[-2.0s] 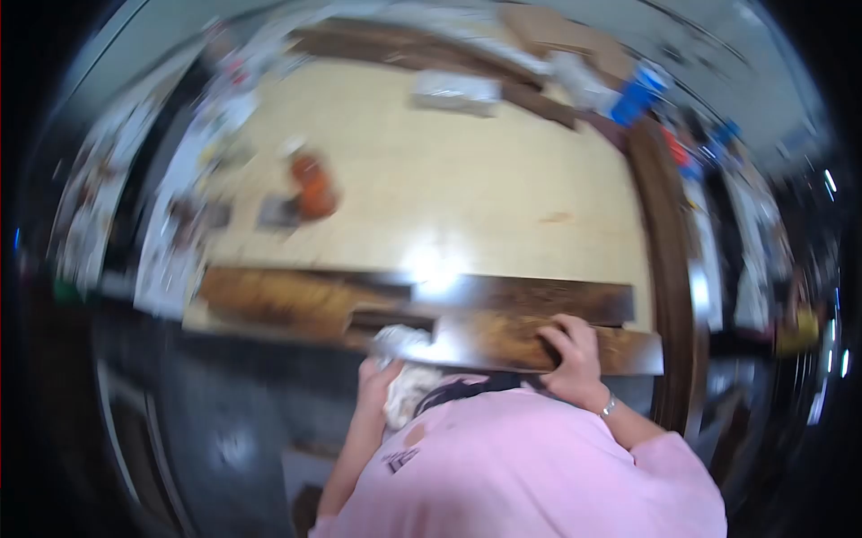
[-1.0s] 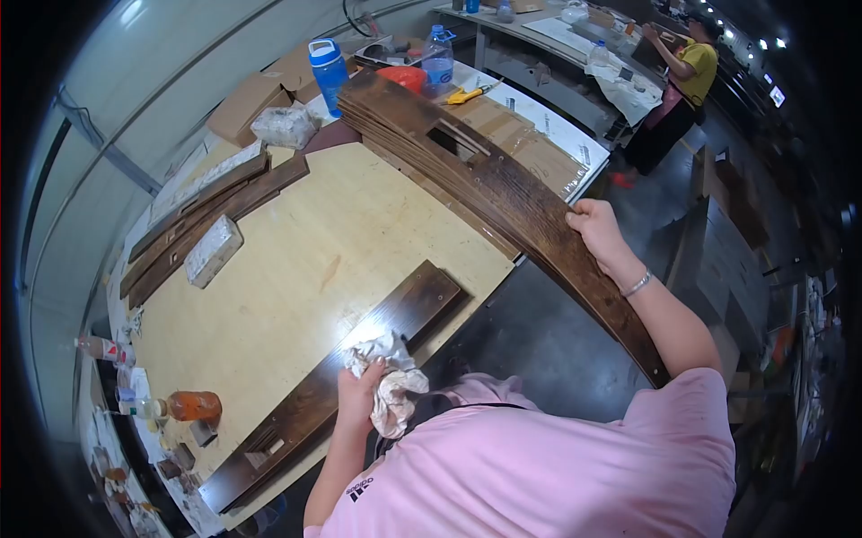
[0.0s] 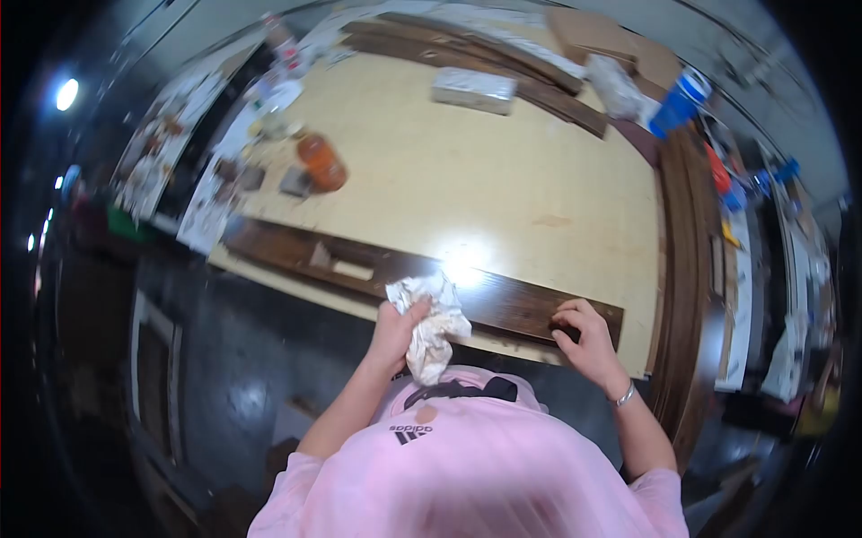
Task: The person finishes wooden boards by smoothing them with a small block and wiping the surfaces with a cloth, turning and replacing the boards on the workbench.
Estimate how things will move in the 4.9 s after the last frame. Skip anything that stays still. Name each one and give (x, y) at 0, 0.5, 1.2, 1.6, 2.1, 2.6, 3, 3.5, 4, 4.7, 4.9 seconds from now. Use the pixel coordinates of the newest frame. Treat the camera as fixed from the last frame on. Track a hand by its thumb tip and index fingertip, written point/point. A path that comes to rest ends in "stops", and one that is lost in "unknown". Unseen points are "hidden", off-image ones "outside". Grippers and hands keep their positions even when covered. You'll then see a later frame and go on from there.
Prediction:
dark wooden board with rectangular slot: (393, 273) (352, 265) (293, 257) stops
stained white cloth: (431, 320) (237, 253) (233, 236) (232, 237) (241, 233) (229, 235) (236, 242) (233, 251) (235, 248) (229, 248) (221, 245)
bottle of orange liquid: (319, 160) (319, 160) (302, 114) stops
small thin grey smoothing block: hidden (227, 204) (227, 204) (227, 204) (230, 205) (225, 193) (226, 225) (224, 239) (247, 195) (261, 209) (273, 220)
left hand: (424, 299)/(428, 291) (237, 245)/(238, 242) (234, 241)/(233, 231) (233, 242)/(233, 232) (242, 245)/(240, 228) (230, 244)/(230, 233) (237, 249)/(236, 236) (238, 253)/(233, 242) (239, 252)/(234, 239) (235, 251)/(233, 241) (226, 247)/(225, 239)
right hand: (558, 333)/(559, 322) (315, 241)/(317, 234) (287, 121)/(296, 100) (295, 128)/(310, 110) (221, 208)/(210, 205) (211, 197)/(207, 190) (214, 220)/(211, 215) (211, 236)/(210, 228) (231, 198)/(233, 192) (238, 211)/(249, 206) (252, 220)/(263, 214)

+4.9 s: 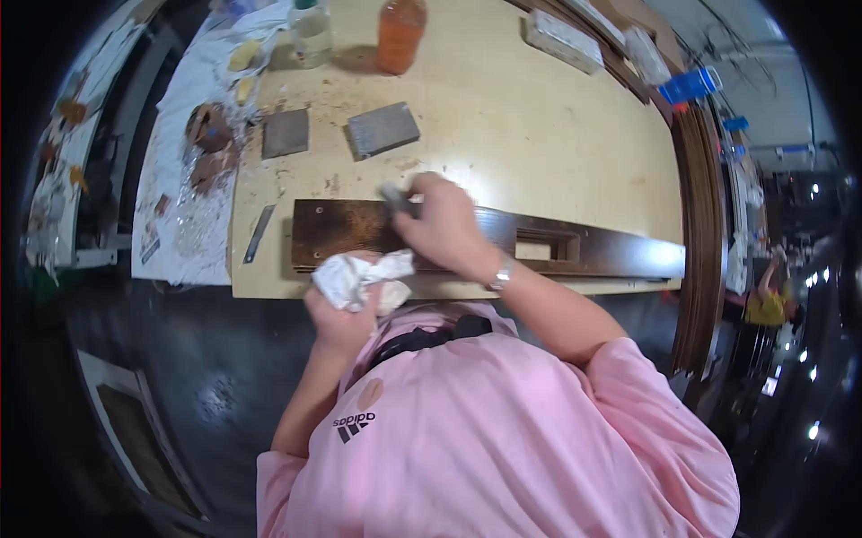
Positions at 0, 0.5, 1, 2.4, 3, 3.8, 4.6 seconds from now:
stained white cloth: (361, 278) (435, 213) (429, 213) (519, 220) (515, 219) (522, 219) (420, 227)
small thin grey smoothing block: (399, 202) (537, 212) (630, 227) (694, 252) (692, 268) (688, 283) (644, 282)
left hand: (377, 277)/(371, 265) (446, 235)/(445, 205) (443, 231)/(444, 209) (524, 235)/(520, 216) (521, 232)/(514, 214) (526, 235)/(521, 218) (438, 220)/(442, 203)
right hand: (401, 212)/(414, 197) (535, 221)/(545, 223) (625, 230)/(628, 237) (692, 253)/(694, 254) (689, 276)/(690, 272) (681, 287)/(687, 279) (636, 286)/(642, 278)

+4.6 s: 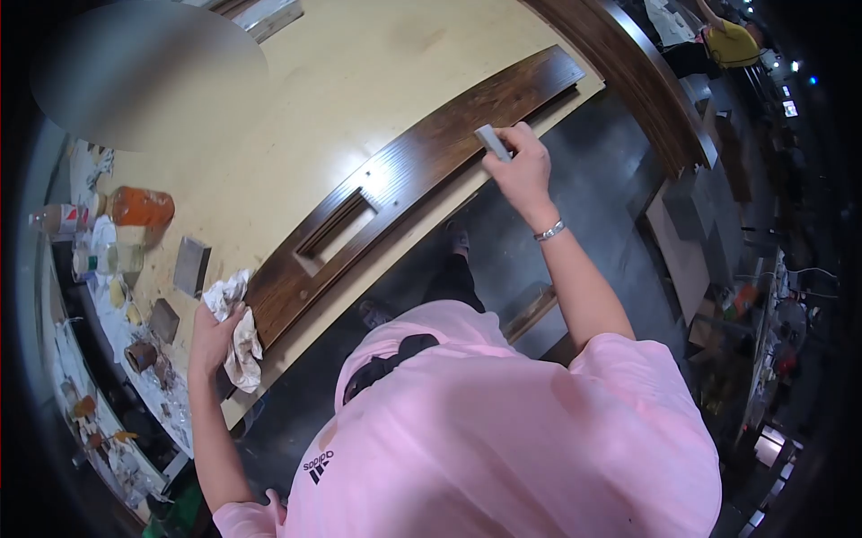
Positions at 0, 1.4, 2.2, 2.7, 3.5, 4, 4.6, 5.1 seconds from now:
stained white cloth: (236, 323) (237, 292) (232, 302) (232, 302) (203, 297) (227, 356) (181, 396) (222, 364)
small thin grey smoothing block: (493, 143) (281, 322) (449, 171) (538, 113) (601, 54) (404, 129) (398, 128) (216, 332)
left hand: (241, 305)/(238, 288) (231, 306)/(234, 288) (228, 313)/(235, 290) (228, 314)/(235, 291) (211, 305)/(202, 290) (235, 359)/(220, 344) (190, 396)/(189, 396) (233, 351)/(203, 341)
right hand: (492, 153)/(492, 138) (302, 332)/(293, 325) (450, 183)/(455, 166) (532, 118)/(544, 108) (598, 58)/(603, 59) (409, 134)/(403, 128) (403, 129)/(394, 124) (241, 342)/(220, 319)

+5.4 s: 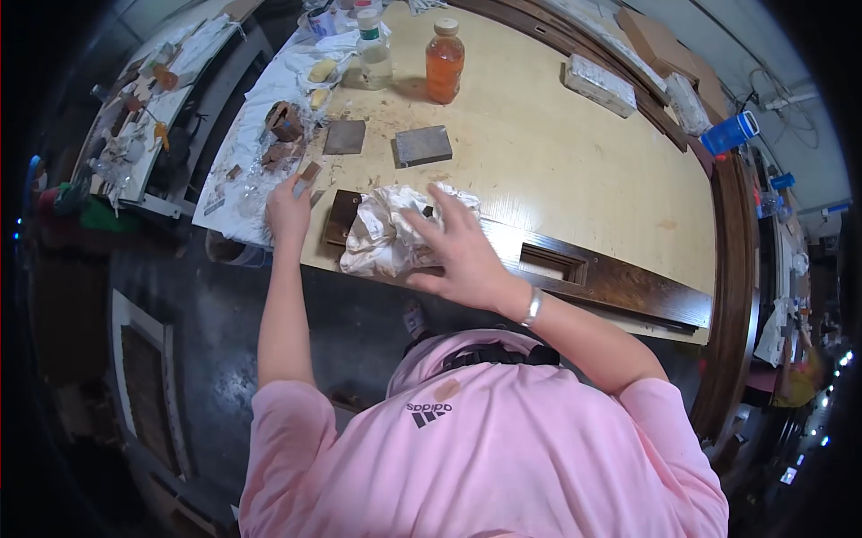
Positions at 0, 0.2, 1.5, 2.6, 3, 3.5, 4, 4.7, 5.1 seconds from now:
stained white cloth: (391, 231) (397, 232) (612, 269) (668, 307) (704, 329) (621, 270) (544, 263) (429, 221) (341, 204)
left hand: (305, 191)/(294, 177) (325, 172)/(315, 157) (367, 189)/(360, 184) (357, 185)/(352, 187) (358, 185)/(353, 186) (534, 235)/(519, 192) (534, 282)/(543, 251) (429, 222)/(420, 195) (341, 202)/(338, 177)
right hand: (417, 274)/(409, 212) (391, 278)/(373, 242) (613, 279)/(607, 254) (666, 319)/(668, 303) (700, 336)/(709, 323) (629, 287)/(633, 276) (579, 303)/(603, 252) stops

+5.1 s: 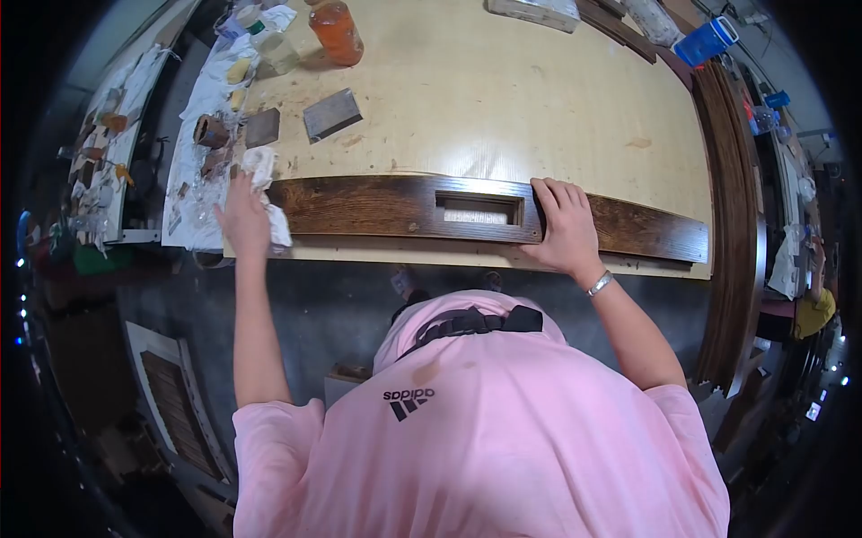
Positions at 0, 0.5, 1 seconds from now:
stained white cloth: (263, 195) (241, 232) (296, 217)
left hand: (260, 194)/(252, 171) (224, 225)/(219, 203) (304, 198)/(299, 180)

